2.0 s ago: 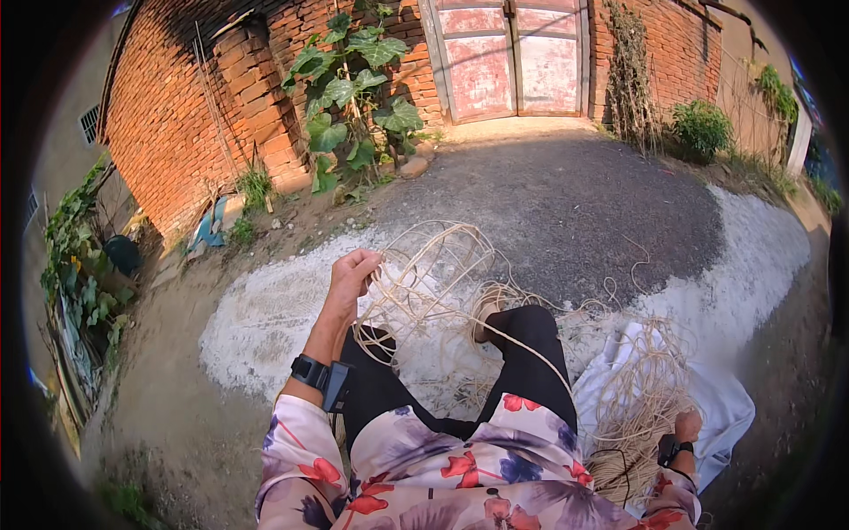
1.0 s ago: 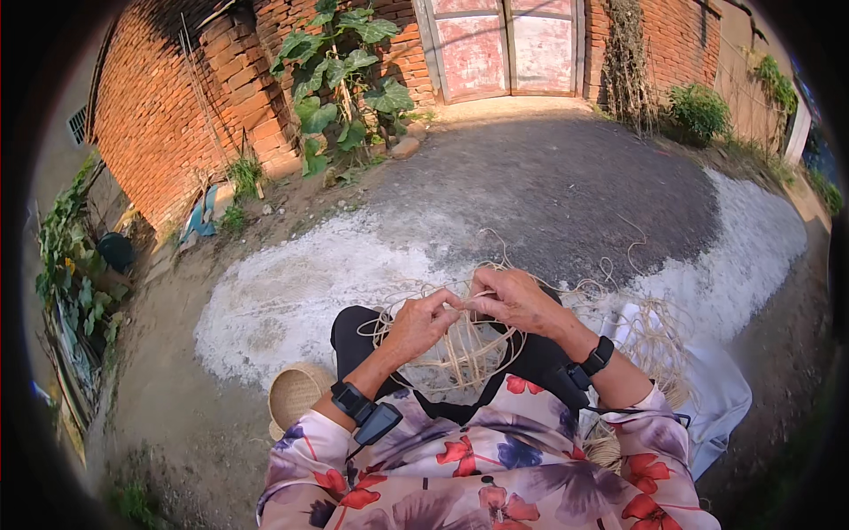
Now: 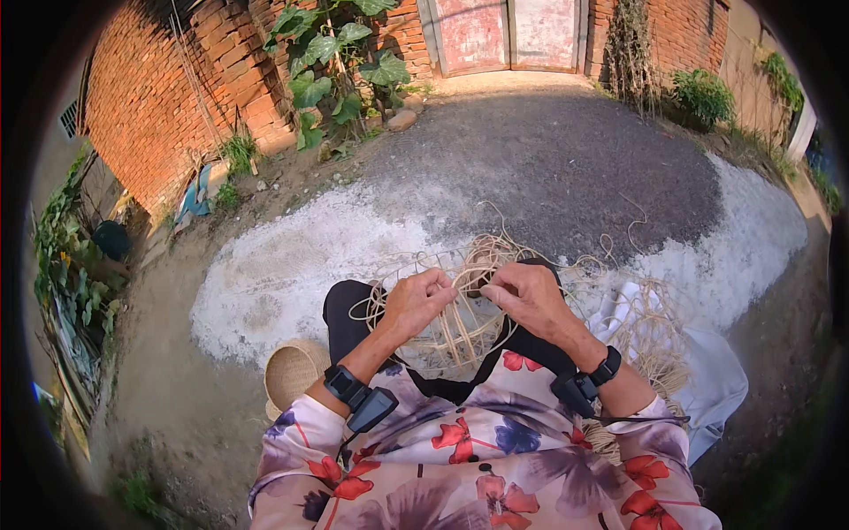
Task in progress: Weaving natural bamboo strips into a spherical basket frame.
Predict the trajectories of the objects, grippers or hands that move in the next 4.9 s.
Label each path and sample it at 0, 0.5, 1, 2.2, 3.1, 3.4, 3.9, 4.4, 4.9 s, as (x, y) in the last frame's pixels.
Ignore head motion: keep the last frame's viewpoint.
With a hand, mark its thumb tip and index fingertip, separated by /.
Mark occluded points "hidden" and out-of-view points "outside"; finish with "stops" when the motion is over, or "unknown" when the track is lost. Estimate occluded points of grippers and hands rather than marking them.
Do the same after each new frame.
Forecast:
open spherical basket frame: (448, 322) (448, 319) (449, 325) (449, 324) (444, 320) (443, 324) (446, 326) (447, 321) (445, 291)
long thin bamboo weaving strips: (478, 276) (500, 295) (500, 300) (502, 295) (489, 281) (488, 279) (484, 278) (482, 274) (525, 254)
left hand: (451, 295)/(444, 298) (448, 286)/(446, 286) (448, 295)/(447, 296) (451, 295)/(447, 296) (458, 299)/(461, 294) (461, 300)/(468, 290) (458, 300)/(457, 302) (457, 303)/(456, 306) (433, 251)/(428, 262)
right hand: (492, 287)/(502, 285) (482, 354)/(470, 345) (480, 358)/(476, 359) (487, 352)/(472, 354) (484, 323)/(476, 311) (479, 332)/(478, 308) (478, 311)/(486, 311) (480, 278)/(481, 292) (640, 275)/(628, 284)

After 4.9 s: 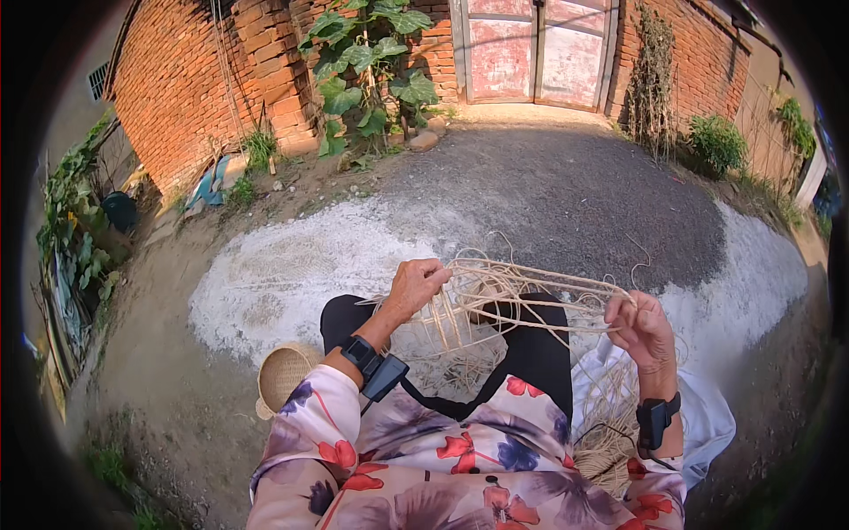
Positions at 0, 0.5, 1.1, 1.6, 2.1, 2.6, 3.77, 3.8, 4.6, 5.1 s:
open spherical basket frame: (455, 313) (460, 333) (458, 338) (456, 345) stops
long thin bamboo weaving strips: (537, 285) (547, 308) (546, 318) (518, 340) (516, 337) (538, 344) (518, 314) (516, 316) (519, 333) (538, 330)
left hand: (449, 273)/(442, 283) (462, 302)/(451, 307) (455, 311)/(445, 313) (459, 318)/(448, 325) (458, 318)/(458, 315) (462, 317)/(456, 321) (472, 331)/(470, 318) (472, 330)/(470, 319) (473, 313)/(466, 319) (473, 310)/(467, 315)
right hand: (642, 313)/(630, 321) (676, 342)/(679, 337) (710, 359)/(706, 365) (510, 395)/(513, 373) (514, 374)/(525, 359) (661, 377)/(667, 382) (517, 324)/(521, 336) (529, 326)/(533, 337) (540, 347)/(553, 350) (705, 363)/(706, 372)

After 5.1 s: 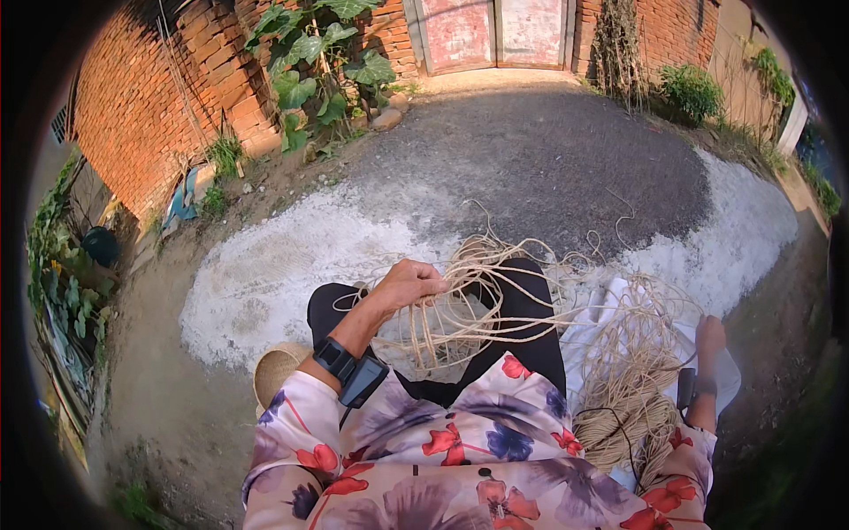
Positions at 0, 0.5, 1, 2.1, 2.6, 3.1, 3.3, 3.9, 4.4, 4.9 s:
long thin bamboo weaving strips: (520, 298) (486, 298) (507, 275) (489, 281) (491, 284) (518, 295) (517, 299) (504, 297) (512, 322) (528, 316)
left hand: (446, 287)/(441, 293) (442, 286)/(438, 293) (442, 284)/(433, 292) (465, 286)/(465, 283) (459, 291)/(457, 285) (460, 295)/(450, 296) (453, 296)/(444, 301) (441, 292)/(438, 299) (440, 293)/(432, 298) (436, 294)/(436, 304)
right hand: (702, 316)/(704, 325) (484, 329)/(493, 321) (722, 347)/(719, 357) (463, 307)/(465, 277) (489, 292)/(495, 301) (671, 350)/(676, 345) (631, 347)/(637, 333) (586, 316)/(582, 330) (584, 318)/(593, 300) (645, 311)/(641, 319)

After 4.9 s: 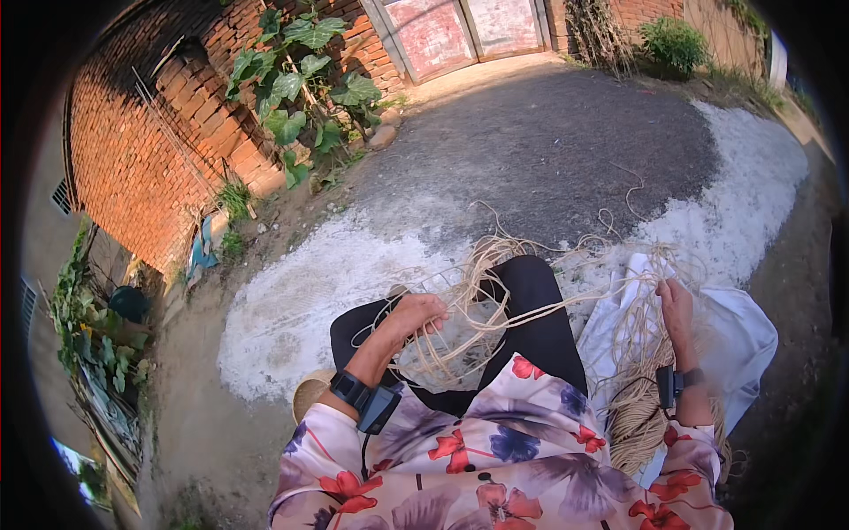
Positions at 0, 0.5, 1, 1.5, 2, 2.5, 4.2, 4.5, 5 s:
open spherical basket frame: (451, 339) (450, 339) (448, 339) (445, 337) (457, 317) (442, 303) (310, 264) (322, 260) (309, 273)
long thin bamboo weaving strips: (544, 311) (540, 341) (556, 304) (473, 303) (502, 323) (459, 302) (454, 342) (390, 313) (493, 260)
left hand: (443, 306)/(444, 316) (444, 306)/(443, 317) (441, 314)/(435, 320) (448, 314)/(438, 321) (430, 278)/(425, 286) (419, 264)/(418, 277) (254, 256)/(265, 271) (270, 250)/(280, 264) (259, 262)/(269, 270)
right hand: (663, 286)/(661, 295) (637, 313)/(637, 313) (616, 304)/(621, 307) (481, 328)/(480, 317) (530, 346)/(537, 347) (463, 347)/(462, 337) (537, 267)/(538, 271) (384, 274)/(387, 275) (682, 281)/(679, 291)

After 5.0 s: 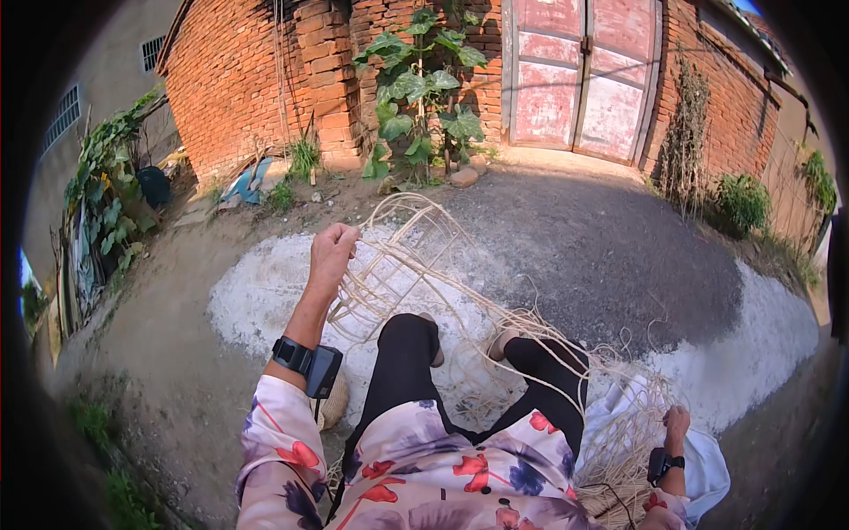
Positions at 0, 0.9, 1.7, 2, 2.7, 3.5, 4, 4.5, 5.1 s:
open spherical basket frame: (395, 265) (484, 290) (481, 376) stops
long thin bamboo weaving strips: (524, 331) (533, 380) (505, 339) (521, 337) (530, 360) (532, 363) (536, 350) (530, 346) (530, 355)
left hand: (356, 229)/(358, 242) (456, 251)/(452, 261) (491, 346)/(485, 350) (489, 345)/(481, 346) (495, 352)/(490, 351) (495, 357)/(491, 354) (496, 358)/(495, 355) (491, 364)/(498, 353) (490, 363)/(493, 352)
right hand: (672, 409)/(666, 416) (489, 371)/(489, 350) (496, 326)/(503, 332) (522, 334)/(530, 333) (497, 412)/(485, 411) (497, 413)/(490, 414) (527, 387)/(530, 380) (502, 377)/(508, 361) (511, 379)/(515, 383)

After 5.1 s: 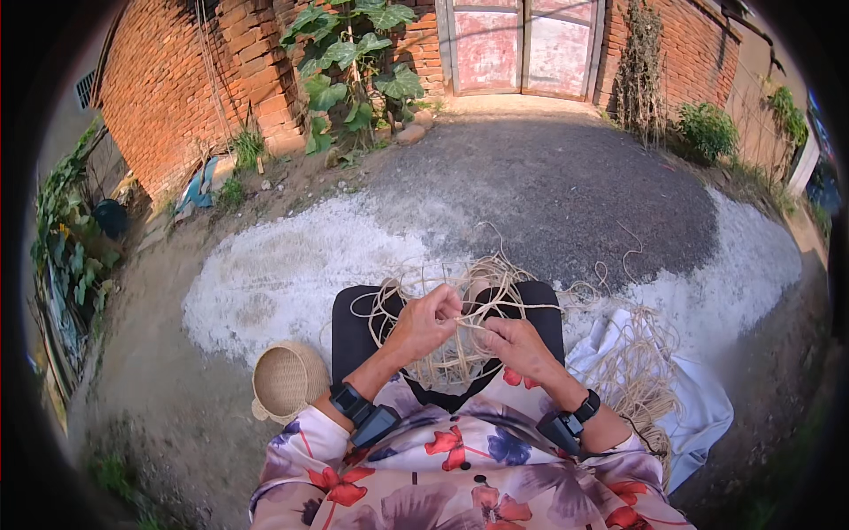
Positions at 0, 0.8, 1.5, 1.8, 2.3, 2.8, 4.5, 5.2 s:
long thin bamboo weaving strips: (494, 307) (541, 299) (513, 327) (518, 306) (501, 333) (518, 326) (501, 301) (496, 301)
left hand: (453, 322)/(453, 310) (435, 314)/(426, 309) (451, 314)/(445, 303) (453, 313)/(446, 302) (452, 314)/(444, 305) (456, 315)/(446, 307) (451, 319)/(452, 314) (453, 324)/(457, 305)
right hand: (478, 336)/(483, 339) (693, 283)/(688, 266) (592, 344)/(584, 362) (668, 338)/(672, 337) (531, 371)/(531, 380) (661, 375)/(665, 378) (536, 336)/(534, 325) (481, 339)/(488, 334)

